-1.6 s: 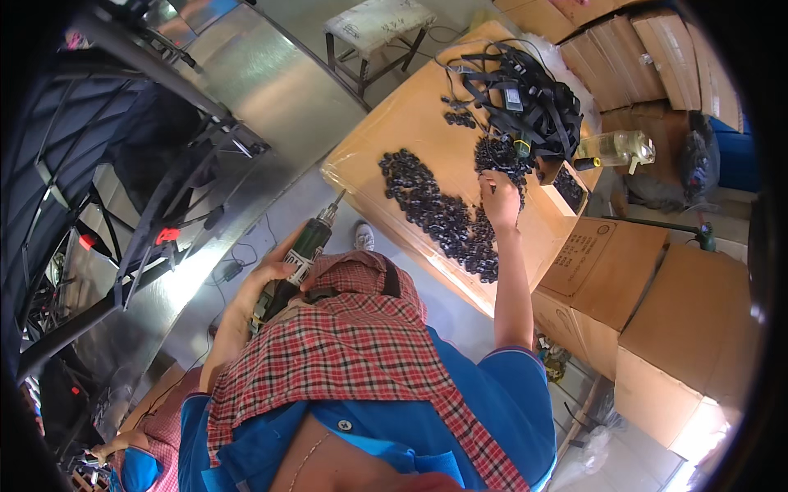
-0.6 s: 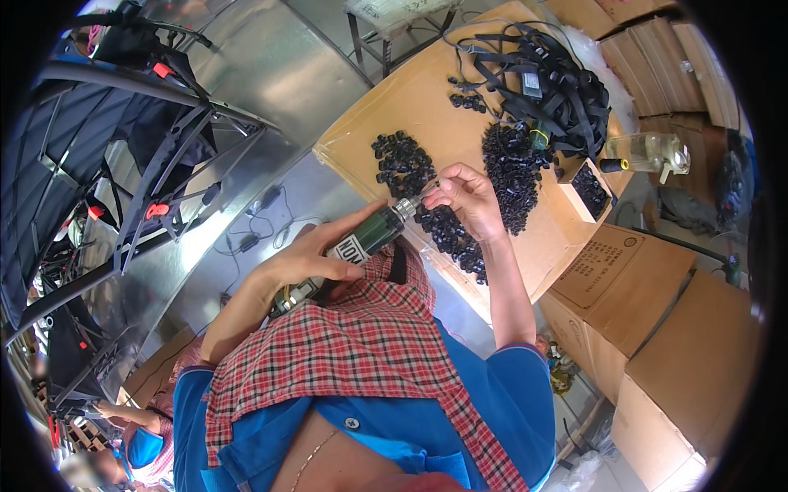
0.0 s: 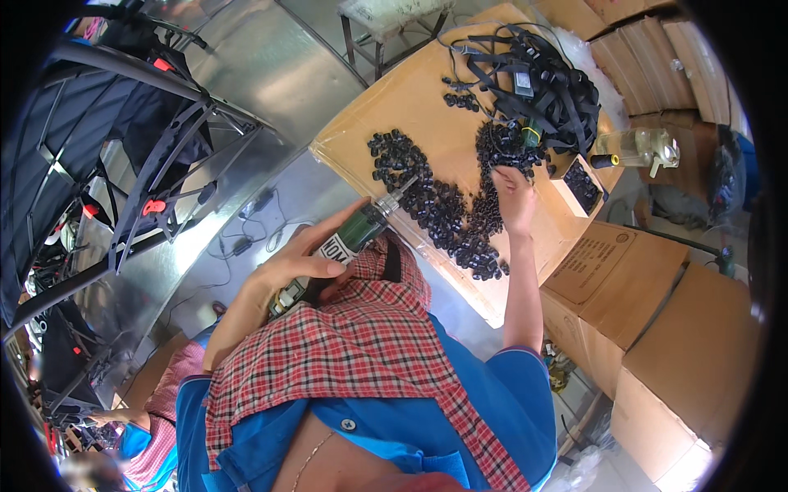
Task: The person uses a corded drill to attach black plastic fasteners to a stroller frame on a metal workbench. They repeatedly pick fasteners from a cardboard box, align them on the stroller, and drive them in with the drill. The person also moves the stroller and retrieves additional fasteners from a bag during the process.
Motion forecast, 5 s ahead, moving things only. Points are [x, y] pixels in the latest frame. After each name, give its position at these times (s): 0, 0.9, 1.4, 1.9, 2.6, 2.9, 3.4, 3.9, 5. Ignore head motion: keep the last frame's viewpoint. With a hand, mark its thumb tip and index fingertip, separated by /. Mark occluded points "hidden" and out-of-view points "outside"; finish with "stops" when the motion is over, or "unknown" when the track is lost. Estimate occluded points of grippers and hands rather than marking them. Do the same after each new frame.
green corded drill: [345, 242] [257, 246] [170, 275] [142, 243] [128, 191] [145, 142] [153, 132] [158, 128] [164, 120]
black stroller with white handles: [121, 150] [121, 150] [121, 150] [121, 150] [105, 129] [107, 127] [108, 124] [98, 128] [90, 132]
small black plastic fastener: hidden [349, 122] [161, 167] [118, 145] [111, 100] [125, 75] [148, 69] hidden hidden
left hand: [341, 269]/[364, 208] [256, 285]/[280, 190] [167, 315]/[181, 211] [138, 278]/[142, 194] [118, 210]/[132, 148] [152, 143]/[143, 115] [166, 131]/[148, 112] [172, 127]/[148, 110] [175, 121]/[158, 108]
right hand: [494, 178]/[495, 171] [360, 119]/[343, 108] [218, 58]/[214, 65] [160, 36]/[152, 39] [163, 53]/[160, 45] [158, 62]/[151, 58] [159, 68]/[154, 56] [169, 64]/[160, 55] [174, 49]/[167, 37]

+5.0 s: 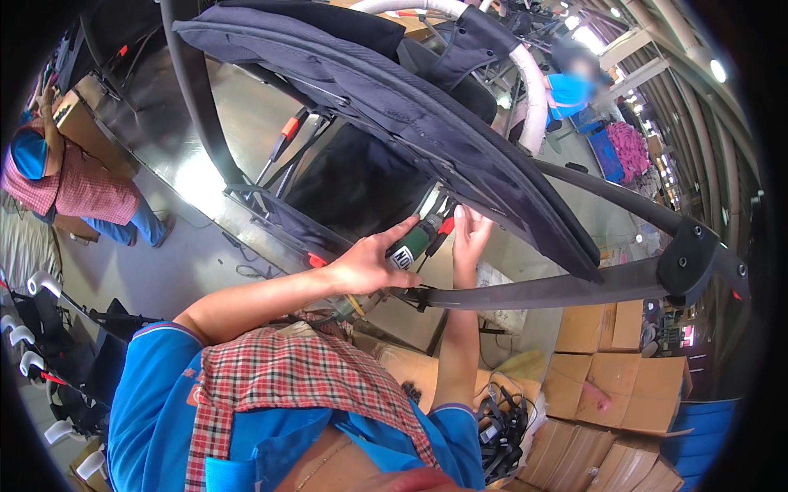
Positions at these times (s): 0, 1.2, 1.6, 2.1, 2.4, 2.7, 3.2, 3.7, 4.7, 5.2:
green corded drill: [406, 250] [208, 270] [229, 187] [274, 161] [266, 174] [221, 186] [266, 328] [294, 382] [241, 417] [157, 265]
black stroller with white handles: [400, 154] [376, 147] [365, 138] [375, 137] [370, 164] [340, 184] stops
small black plastic fastener: hidden hidden hidden hidden hidden hidden hidden hidden [397, 387] [308, 237]
left hand: [415, 283]/[410, 223] [170, 276]/[229, 244] [264, 141]/[267, 132] [319, 129]/[312, 142] [301, 160]/[304, 167] [238, 158]/[249, 172] [270, 336]/[279, 330] [292, 396]/[306, 373] [229, 463]/[297, 378] [136, 316]/[212, 230]
right hand: [459, 209]/[471, 194] [445, 226]/[443, 231] [460, 204]/[449, 207] [469, 208]/[458, 213] [460, 232]/[452, 235] [472, 273]/[470, 267] [413, 434]/[417, 432] [410, 443]/[412, 441] [411, 386]/[401, 380] [323, 229]/[309, 225]

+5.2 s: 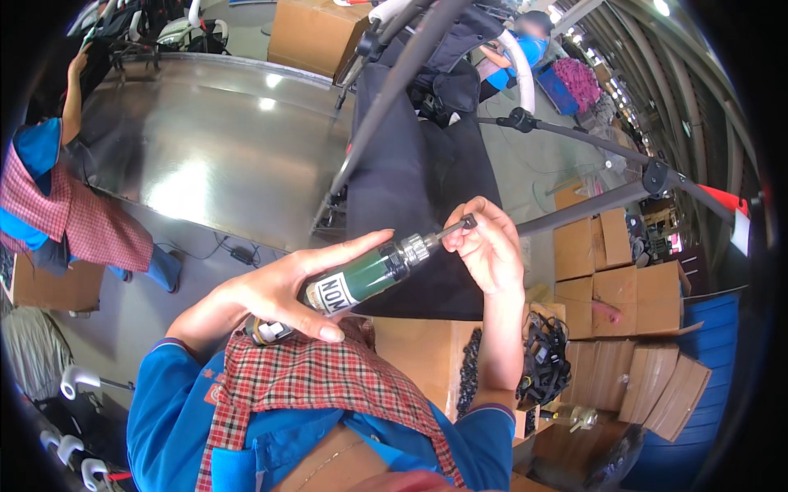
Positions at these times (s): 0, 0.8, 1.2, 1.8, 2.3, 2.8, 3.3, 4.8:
green corded drill: [342, 287] [319, 226] [299, 246] [273, 222] [307, 181] [372, 147] [374, 147] [280, 310]
black stroller with white handles: [419, 160] [419, 160] [426, 164] [385, 59] [364, 47] [353, 35] [359, 33] [399, 128]
small black plastic fastener: [469, 221] [439, 163] [452, 204] [383, 121] [401, 39] outside [446, 2] hidden
left hand: [345, 346]/[387, 236] [287, 254]/[359, 182] [241, 268]/[355, 192] [208, 241]/[312, 156] [236, 200]/[330, 102] [332, 166]/[372, 63] [339, 157]/[377, 59] [276, 286]/[289, 301]
right hand: [481, 213]/[468, 213] [445, 161]/[440, 157] [441, 161]/[462, 158] [493, 25]/[500, 4] [430, 13]/outside [471, 19]/outside [475, 20]/outside [467, 166]/[441, 164]

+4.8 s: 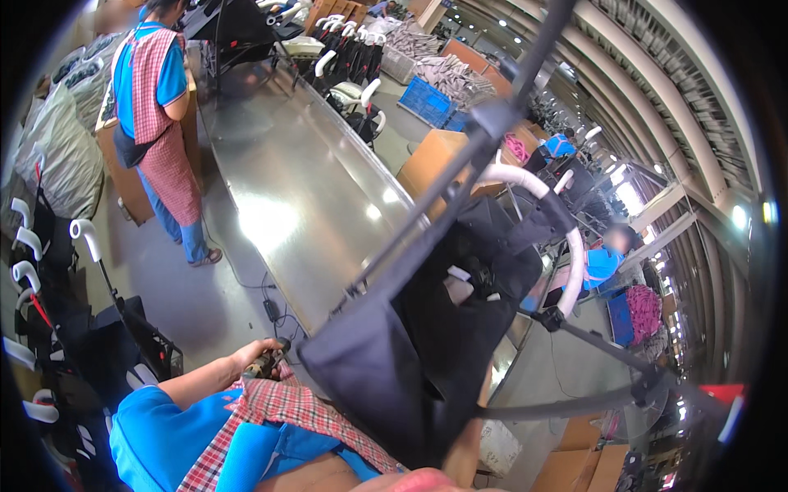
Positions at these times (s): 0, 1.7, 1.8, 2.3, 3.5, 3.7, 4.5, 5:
green corded drill: [268, 363] [348, 277] stops
black stroller with white handles: [456, 295] [129, 396] stops
black stroller with white handles: hidden [87, 448] [87, 448] [87, 448] [78, 435] [81, 432] [85, 420] [85, 420]
left hand: [280, 344]/[281, 362] [343, 362]/[365, 360] [322, 430]/[342, 438] outside unknown
right hand: [492, 356]/[473, 344] [218, 454]/[218, 453] [215, 455]/[217, 455] [192, 452]/[191, 449] [92, 480]/[77, 461] [88, 465]/[74, 450] [77, 465]/[80, 458] unknown

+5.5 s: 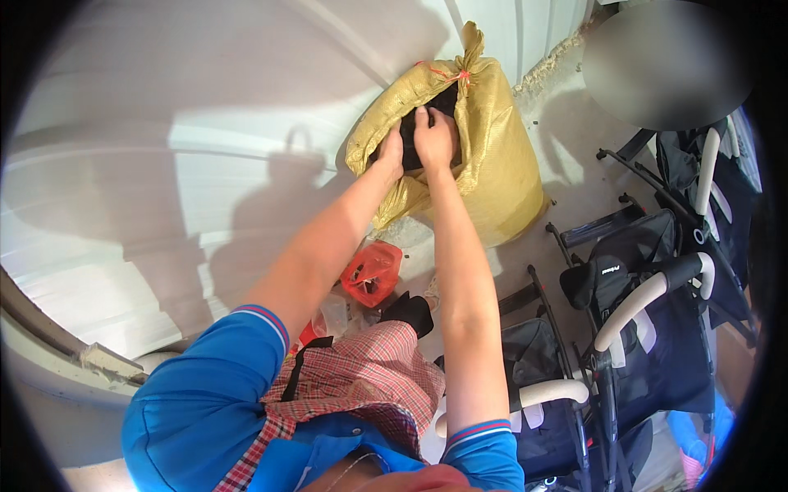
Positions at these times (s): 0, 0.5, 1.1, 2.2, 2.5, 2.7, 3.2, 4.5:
handful of black plastic fasteners: [410, 141] [410, 140] [384, 163] outside outside outside outside outside
left hand: [394, 116]/[395, 119] [389, 118]/[407, 115] [362, 136]/[386, 128] outside outside outside outside outside
right hand: [422, 108]/[434, 108] [433, 128]/[420, 120] [404, 143]/[399, 132] outside outside outside outside outside

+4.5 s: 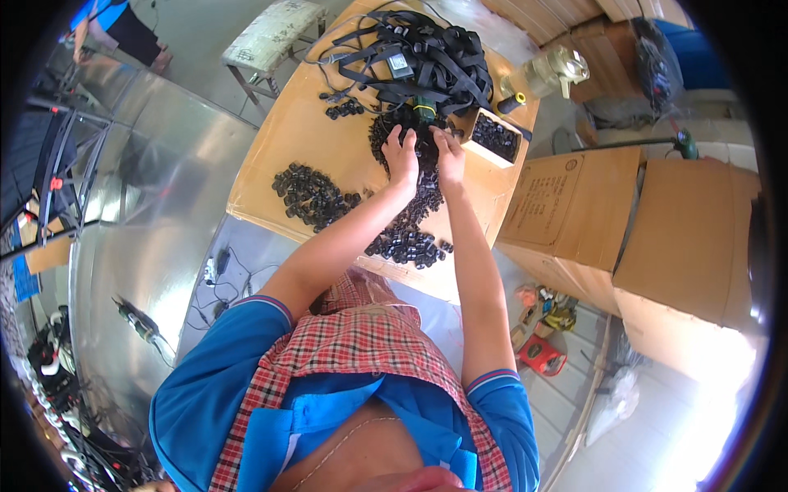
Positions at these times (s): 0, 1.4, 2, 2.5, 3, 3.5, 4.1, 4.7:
left hand: [411, 131]/[398, 126] [381, 209]/[383, 204] [371, 225]/[374, 221] [340, 171]/[339, 167] [368, 186]/[365, 180] [372, 221]/[371, 216] [332, 169]/[331, 167] [363, 188]/[364, 183]
right hand: [436, 133]/[431, 128] [413, 195]/[416, 192] [377, 228]/[376, 218] [399, 196]/[399, 186] [405, 193]/[403, 188] [375, 222]/[371, 210] [374, 177]/[371, 171] [377, 177]/[378, 173]

